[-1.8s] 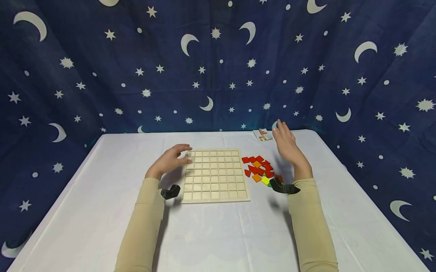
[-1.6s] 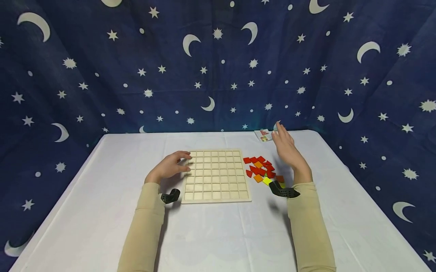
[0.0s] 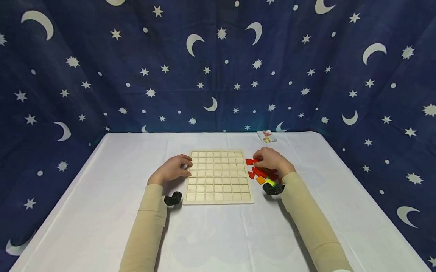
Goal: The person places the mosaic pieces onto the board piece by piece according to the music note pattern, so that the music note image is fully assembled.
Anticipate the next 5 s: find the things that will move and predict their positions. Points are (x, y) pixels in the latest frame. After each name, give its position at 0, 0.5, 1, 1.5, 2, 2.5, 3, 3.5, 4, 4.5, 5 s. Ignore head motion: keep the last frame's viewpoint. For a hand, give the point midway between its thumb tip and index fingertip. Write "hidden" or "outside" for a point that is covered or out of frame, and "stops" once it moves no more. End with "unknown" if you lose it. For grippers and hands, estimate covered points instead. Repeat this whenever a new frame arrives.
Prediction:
red square tile: (255, 161) (257, 157) (253, 151) (239, 153) (221, 154) (217, 154) stops
right hand: (256, 162) (258, 158) (255, 152) (240, 153) (222, 155) (217, 154) (217, 155) (244, 148) (270, 157) (273, 166) (274, 161)

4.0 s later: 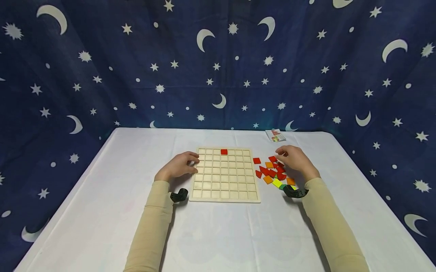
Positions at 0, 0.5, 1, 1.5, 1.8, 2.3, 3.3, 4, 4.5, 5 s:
red triangle tile: (281, 165) (281, 164) (281, 160) (283, 157) (279, 151) (264, 148) (233, 152) stops
right hand: (278, 156) (281, 166) (282, 161) (283, 160) (279, 154) (262, 150) (233, 152) (231, 152) (238, 147) (274, 146)

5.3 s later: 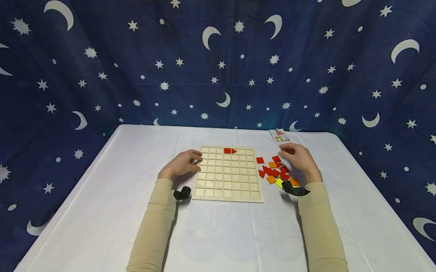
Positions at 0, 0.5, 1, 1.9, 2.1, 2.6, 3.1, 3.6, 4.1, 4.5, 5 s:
red square tile: (276, 159) (276, 159) (276, 159) (277, 158) (277, 157) (272, 154) (242, 153) (229, 156) stops
right hand: (282, 150) (280, 156) (280, 158) (279, 158) (279, 159) (273, 154) (242, 153) (229, 157) (228, 156) (228, 157) (232, 154)

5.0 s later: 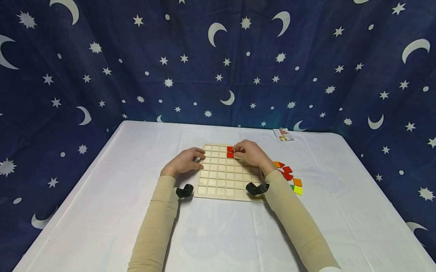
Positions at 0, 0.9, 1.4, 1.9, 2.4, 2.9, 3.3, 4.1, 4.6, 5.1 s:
red square tile: (287, 170) (287, 170) (287, 170) (287, 170) (288, 168) (288, 166) (289, 167) (288, 161) (266, 151) (242, 154)
right hand: (235, 153) (284, 153) (291, 162) (290, 170) (291, 170) (291, 168) (291, 169) (289, 163) (267, 153) (242, 156)

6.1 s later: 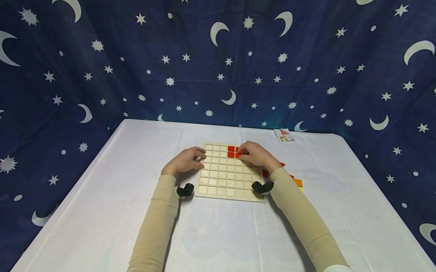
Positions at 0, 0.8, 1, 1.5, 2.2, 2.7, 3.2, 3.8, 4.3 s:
red triangle tile: (282, 165) (282, 165) (282, 165) (282, 165) (282, 164) (283, 164) (283, 164) (260, 154) (248, 155)
right hand: (240, 156) (275, 152) (283, 157) (286, 166) (283, 166) (283, 166) (283, 166) (259, 156) (248, 157)

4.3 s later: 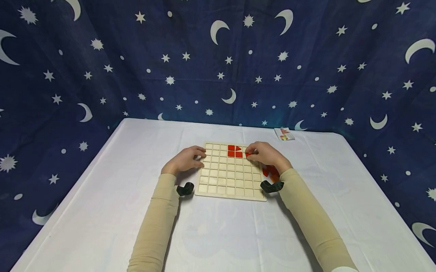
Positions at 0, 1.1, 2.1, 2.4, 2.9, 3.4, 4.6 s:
red square tile: (280, 172) (280, 172) (280, 172) (280, 172) (280, 172) (279, 171) (254, 159)
right hand: (248, 156) (247, 156) (251, 153) (271, 151) (283, 161) (280, 174) (255, 161)

